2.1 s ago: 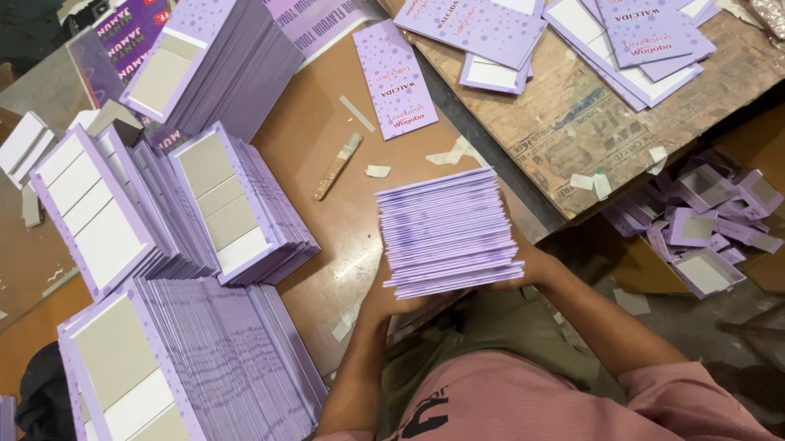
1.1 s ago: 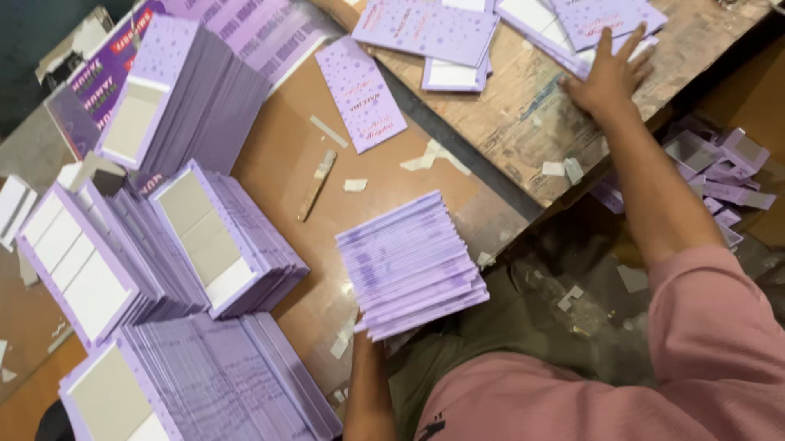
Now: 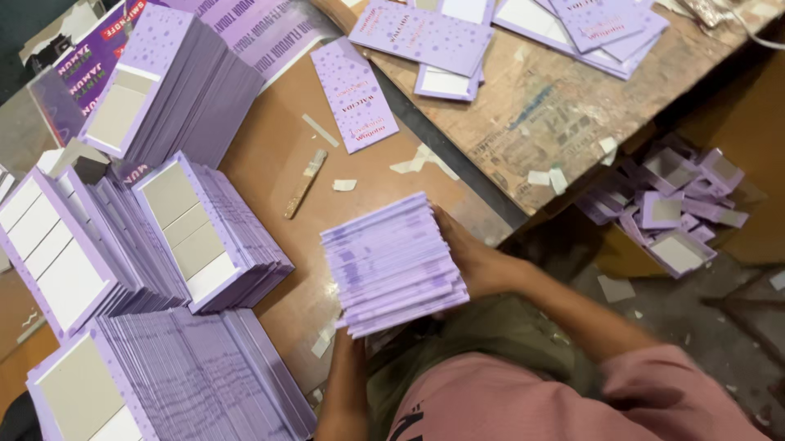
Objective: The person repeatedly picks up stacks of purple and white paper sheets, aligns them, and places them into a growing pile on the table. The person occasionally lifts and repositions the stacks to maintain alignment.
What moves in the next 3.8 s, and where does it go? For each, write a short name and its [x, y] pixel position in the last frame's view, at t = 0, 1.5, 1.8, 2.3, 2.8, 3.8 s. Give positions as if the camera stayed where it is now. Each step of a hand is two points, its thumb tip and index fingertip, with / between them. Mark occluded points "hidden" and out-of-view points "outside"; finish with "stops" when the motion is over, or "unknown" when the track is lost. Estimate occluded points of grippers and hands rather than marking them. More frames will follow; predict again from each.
thick stack of purple cards: [392, 266] [393, 200] [409, 197] [425, 181] [414, 194] [423, 196]
left hand: [416, 283]/[363, 217] [420, 202]/[345, 192] [407, 202]/[375, 208] [407, 184]/[389, 190] [404, 167]/[352, 165] [431, 177]/[401, 145]
right hand: [438, 310]/[435, 202] [428, 204]/[437, 199] [423, 199]/[428, 175] [429, 147]/[420, 138] [414, 151]/[406, 129] [412, 133]/[412, 132]

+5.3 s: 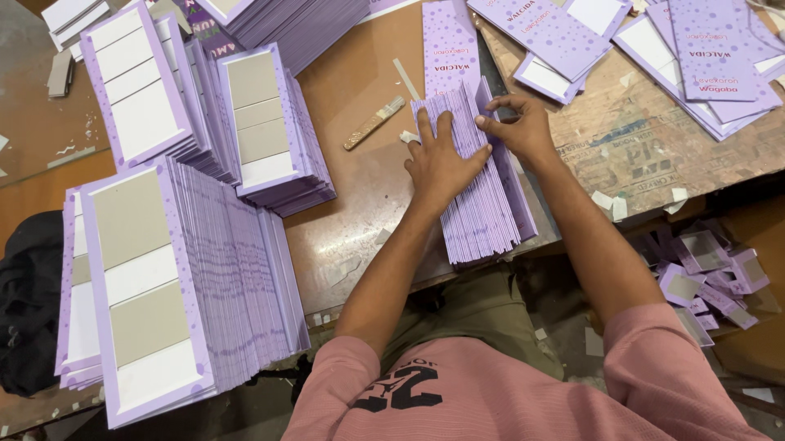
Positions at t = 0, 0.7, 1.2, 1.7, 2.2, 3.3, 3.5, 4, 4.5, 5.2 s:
thick stack of purple cards: [473, 174] [478, 173] [480, 173] [479, 174] [484, 177] [487, 176] [490, 174] [480, 176] [482, 176] [488, 176]
purple card with white and grey panels: hidden hidden [442, 186] [435, 182] [434, 190] [356, 241] [356, 241] [356, 241] hidden hidden
purple card with white and grey panels: hidden hidden hidden hidden hidden [445, 187] [443, 186] [369, 202] [376, 234] [376, 234]
left hand: [488, 152]/[445, 111] [493, 153]/[442, 108] [438, 151]/[417, 140] [443, 151]/[415, 140] [438, 156]/[411, 144] [463, 207]/[422, 176] [454, 205]/[419, 178] [396, 250]/[366, 211] [465, 199]/[436, 175] [460, 194]/[439, 180]
right hand: [478, 121]/[487, 110] [478, 117]/[483, 94] [446, 162]/[476, 103] [452, 166]/[481, 109] [455, 168]/[483, 112] [454, 170]/[488, 113] stops

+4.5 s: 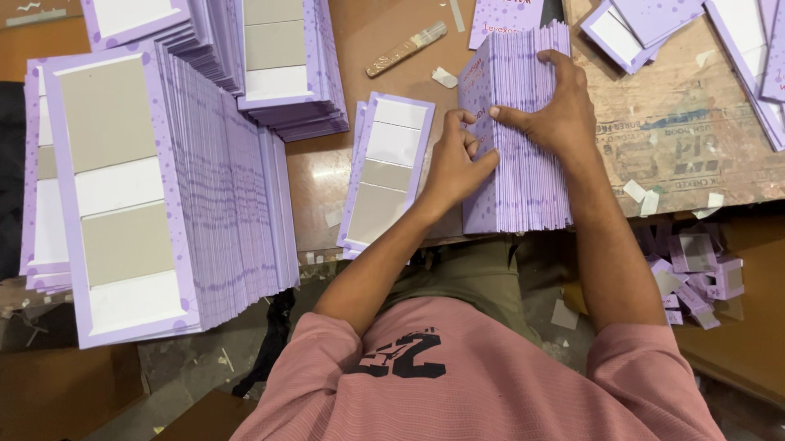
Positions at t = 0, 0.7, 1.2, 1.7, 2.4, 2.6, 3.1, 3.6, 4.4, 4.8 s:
purple card with white and grey panels: [476, 135] [474, 138] [476, 140] [399, 157] [380, 175] [367, 137] [367, 137] [367, 137] [367, 137] hidden
purple card with white and grey panels: hidden hidden hidden [476, 138] [476, 138] [473, 136] [449, 86] [402, 176] [406, 176] [378, 173]
purple card with white and grey panels: hidden hidden hidden hidden hidden hidden [480, 154] [481, 131] stops
left hand: [495, 152]/[469, 119] [490, 145]/[468, 125] [483, 145]/[463, 129] [383, 171]/[370, 141] [356, 183]/[341, 151] [467, 186]/[437, 134] [406, 129]/[403, 123] [359, 146]/[363, 141] [433, 182]/[383, 134] [439, 166]/[396, 125]

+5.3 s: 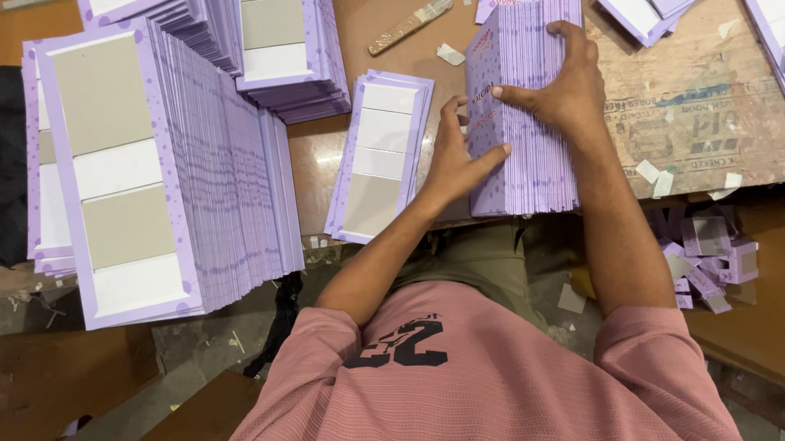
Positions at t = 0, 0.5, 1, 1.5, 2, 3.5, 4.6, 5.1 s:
purple card with white and grey panels: [485, 113] [458, 115] [387, 148] [384, 150] [384, 150] hidden hidden hidden
purple card with white and grey panels: hidden [486, 117] [487, 119] [485, 116] [488, 115] [383, 150] [383, 157] hidden
purple card with white and grey panels: hidden hidden hidden hidden hidden [485, 120] [484, 122] [381, 130]
left hand: [508, 149]/[463, 95] [461, 143]/[435, 105] [358, 173]/[337, 141] [505, 164]/[482, 110] [504, 163]/[477, 113] [343, 135]/[347, 140] [497, 154]/[467, 104] [405, 184]/[383, 148]

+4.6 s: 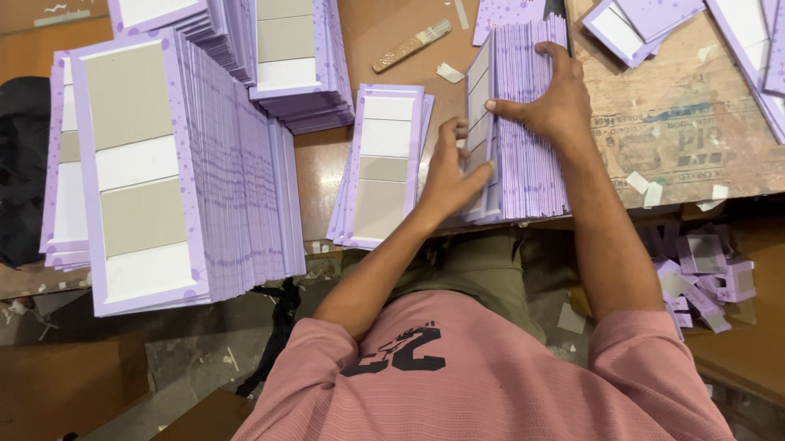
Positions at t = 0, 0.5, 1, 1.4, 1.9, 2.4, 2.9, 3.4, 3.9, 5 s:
purple card with white and grey panels: [480, 129] [384, 131] [382, 163] [382, 163] [382, 163] hidden hidden hidden hidden hidden
purple card with white and grey panels: hidden [480, 131] [480, 132] [482, 128] [454, 128] [376, 122] [409, 136] [384, 155] [391, 151] hidden
purple card with white panels: hidden hidden hidden hidden [491, 124] [488, 124] [488, 124] [489, 123] [491, 121] [391, 157]
left hand: [492, 164]/[464, 118] [405, 190]/[385, 156] [491, 156]/[467, 111] [497, 143]/[459, 103] [439, 89]/[431, 80] [326, 132]/[337, 112] [419, 190]/[386, 130] [434, 184]/[387, 135] [499, 159]/[474, 121] [506, 159]/[476, 103]
right hand: [489, 110]/[544, 48] [490, 102]/[540, 48] [499, 96]/[536, 49] [501, 90]/[539, 48] [508, 89]/[546, 50] [507, 90]/[546, 49] [505, 91]/[545, 49] [510, 89]/[550, 47] [508, 92]/[554, 51] [509, 98]/[550, 64]

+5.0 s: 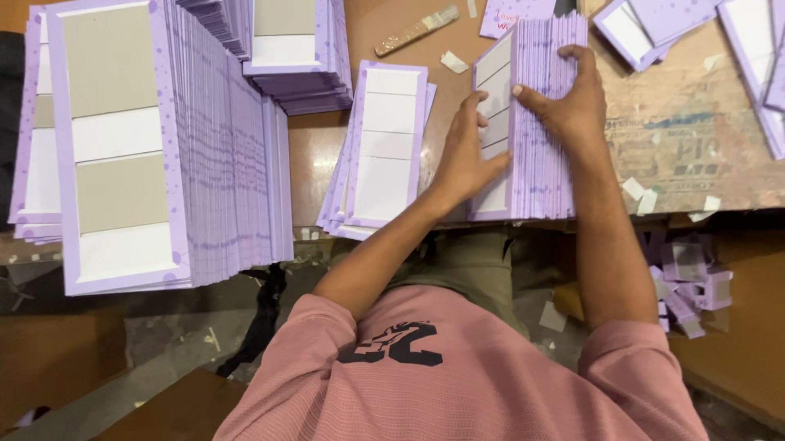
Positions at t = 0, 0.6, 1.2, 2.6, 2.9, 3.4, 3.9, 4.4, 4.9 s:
thick stack of purple cards: [540, 120] [519, 123] [511, 119] [521, 119] [522, 118] [520, 118] [521, 120] [509, 118] [508, 121]
purple card with white panels: [493, 126] [471, 129] [464, 126] [470, 123] [471, 122] [469, 123] [469, 121] [429, 119] [385, 146]
left hand: [506, 153]/[479, 93] [495, 150]/[460, 106] [479, 140]/[459, 113] [493, 130]/[448, 96] [485, 127]/[449, 96] [485, 124]/[448, 104] [499, 117]/[452, 92] [428, 137]/[403, 89] [472, 138]/[450, 105]
right hand: [513, 90]/[558, 57] [496, 95]/[541, 58] [484, 98]/[528, 63] [493, 95]/[542, 53] [495, 93]/[543, 53] [497, 102]/[530, 57] [496, 106]/[534, 60] stops

